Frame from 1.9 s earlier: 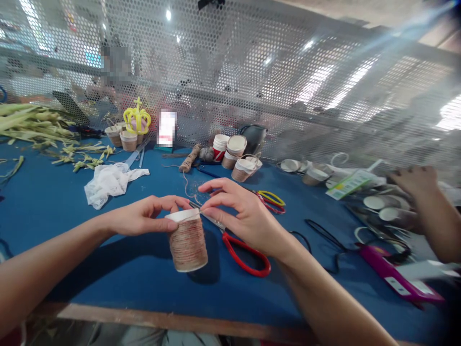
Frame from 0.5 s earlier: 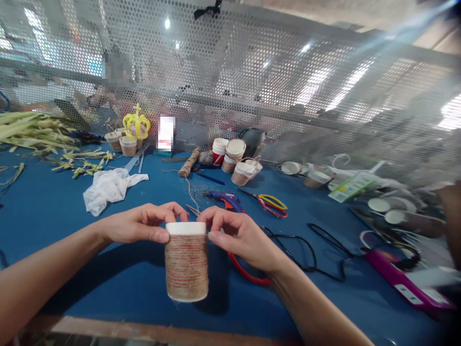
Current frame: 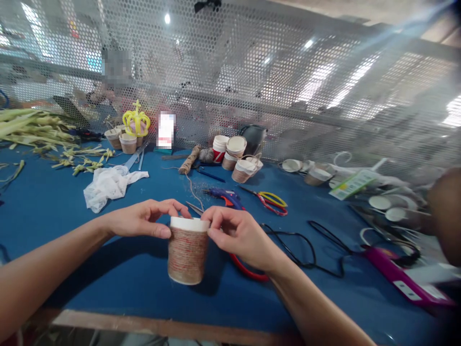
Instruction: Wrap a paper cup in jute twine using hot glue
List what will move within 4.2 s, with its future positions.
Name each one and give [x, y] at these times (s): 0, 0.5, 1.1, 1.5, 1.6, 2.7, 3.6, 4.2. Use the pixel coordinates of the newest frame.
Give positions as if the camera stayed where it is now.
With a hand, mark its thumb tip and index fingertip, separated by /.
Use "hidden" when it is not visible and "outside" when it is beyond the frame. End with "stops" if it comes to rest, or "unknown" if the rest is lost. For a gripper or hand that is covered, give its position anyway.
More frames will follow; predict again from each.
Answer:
twine-wrapped paper cup: [188, 251] [183, 248] [182, 245] [185, 255] [185, 259] [193, 238] [191, 221] [190, 219]
blue hot glue gun: [228, 197] [228, 197] [228, 197] [228, 197] [229, 197] [230, 195] [238, 219] [233, 225]
left hand: [173, 236]/[176, 233] [192, 244]/[196, 244] [187, 235]/[186, 243] [188, 235]/[178, 243] [187, 245]/[180, 249] [184, 231]/[177, 236] [182, 218]/[175, 226] [181, 217]/[177, 223]
right hand: [209, 230]/[217, 236] [202, 238]/[206, 247] [197, 233]/[201, 241] [214, 211]/[212, 216] [210, 206]/[207, 209] [234, 205]/[233, 202] [222, 228]/[231, 240] [221, 231]/[225, 239]

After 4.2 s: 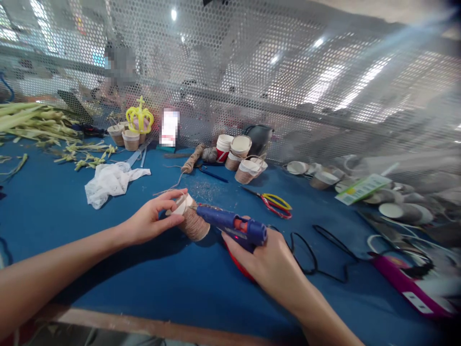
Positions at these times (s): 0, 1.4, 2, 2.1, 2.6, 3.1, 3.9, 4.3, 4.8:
blue hot glue gun: [237, 228] [241, 224] [244, 220] [244, 220] [242, 219] [236, 231] [244, 216] [259, 195] [234, 190]
left hand: [183, 217]/[178, 223] [183, 220]/[178, 225] [181, 223]/[174, 228] [180, 223]/[175, 228] [179, 225]/[174, 229] [180, 224]/[174, 229] [179, 225]/[175, 231] [180, 224]/[171, 229] [177, 225]/[168, 229]
right hand: [224, 233]/[228, 241] [228, 229]/[227, 238] [230, 227]/[234, 239] [230, 227]/[237, 240] [228, 227]/[237, 240] [222, 238]/[235, 253] [226, 227]/[244, 246] [245, 203]/[241, 207] [231, 192]/[241, 199]

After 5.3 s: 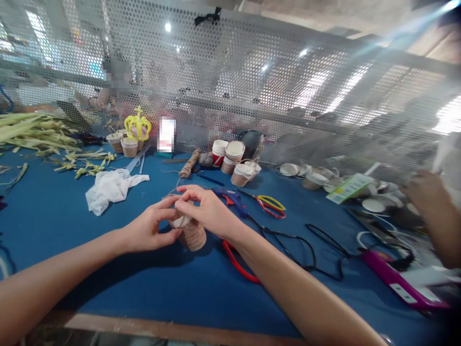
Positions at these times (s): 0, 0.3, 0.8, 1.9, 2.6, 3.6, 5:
twine-wrapped paper cup: [190, 230] [185, 226] [190, 236] [194, 246] [198, 237] [194, 237] [185, 239]
left hand: [180, 229]/[180, 230] [180, 221]/[180, 223] [182, 228]/[184, 229] [184, 230]/[193, 232] [168, 186]/[169, 193] [167, 184]/[151, 207] [186, 238]/[180, 236]
right hand: [176, 203]/[178, 210] [199, 199]/[204, 207] [204, 208]/[209, 214] [208, 212]/[215, 222] [211, 214]/[220, 221] [204, 218]/[210, 224] [194, 218]/[203, 228]

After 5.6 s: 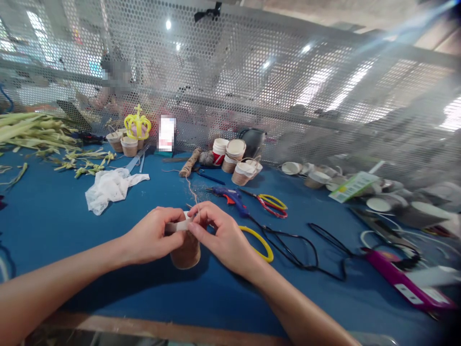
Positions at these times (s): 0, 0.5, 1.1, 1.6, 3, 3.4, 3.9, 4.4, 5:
twine-wrapped paper cup: [184, 244] [200, 266] [209, 306] [201, 264] [189, 230] stops
blue hot glue gun: [231, 196] [231, 196] [231, 196] [231, 196] [239, 230] [236, 233] [235, 236] stops
jute twine bundle: [190, 162] [190, 162] [189, 160] [181, 162] stops
left hand: [182, 232]/[178, 239] [195, 255]/[181, 257] [191, 323]/[191, 320] [194, 258]/[183, 257] [182, 225]/[178, 227] [182, 227]/[179, 228] [183, 228]/[177, 229] [182, 230]/[176, 231] [182, 230]/[174, 231]
right hand: [192, 223]/[199, 231] [183, 204]/[183, 205] [171, 184]/[170, 184] [190, 167]/[198, 179] [223, 240]/[229, 245] [223, 244]/[224, 245] [223, 246]/[221, 244] [224, 245]/[229, 251] [222, 247]/[228, 253]

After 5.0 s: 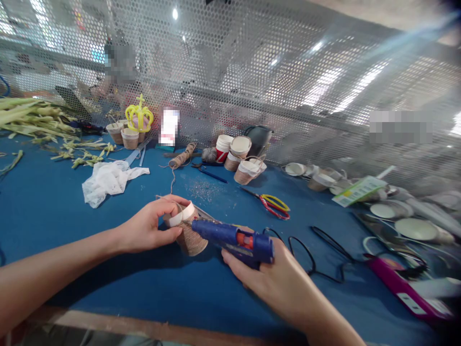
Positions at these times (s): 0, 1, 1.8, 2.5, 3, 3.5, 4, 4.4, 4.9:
blue hot glue gun: [239, 240] [246, 229] [246, 224] [242, 234] [245, 225] [241, 218] [243, 222] [245, 224] [252, 200]
right hand: [223, 249]/[229, 255] [227, 241]/[246, 254] [229, 237]/[251, 259] [224, 247]/[237, 257] [228, 238]/[248, 256] [227, 231]/[248, 254] [227, 234]/[249, 255] [228, 236]/[251, 257] [238, 216]/[244, 222]

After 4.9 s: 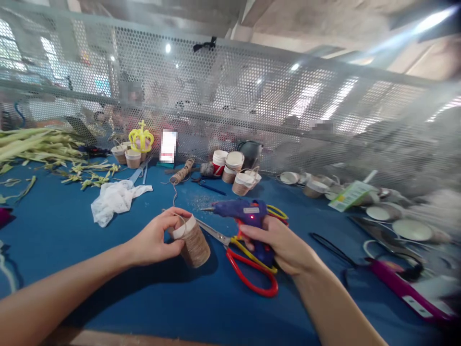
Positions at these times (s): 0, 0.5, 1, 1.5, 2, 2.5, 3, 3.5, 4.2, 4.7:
twine-wrapped paper cup: [192, 242] [187, 234] [189, 238] [191, 249] [193, 249] [194, 253] [197, 259] [198, 261] [204, 255] [190, 257]
blue hot glue gun: [245, 211] [233, 199] [231, 201] [228, 206] stops
left hand: [181, 241]/[177, 241] [178, 234]/[173, 233] [180, 237]/[174, 236] [184, 244]/[181, 244] [184, 244]/[179, 242] [185, 251]/[178, 247] [190, 251]/[176, 248] [189, 250]/[182, 248] [186, 243]/[186, 238] [191, 252]/[189, 241]
right hand: [236, 227]/[241, 232] [227, 200]/[232, 212] [207, 197]/[208, 203] [184, 218]/[188, 225] [205, 217]/[213, 226] [204, 221]/[210, 231] [207, 223]/[212, 233] [209, 224]/[214, 232] [218, 221]/[223, 228] [195, 233]/[204, 239]

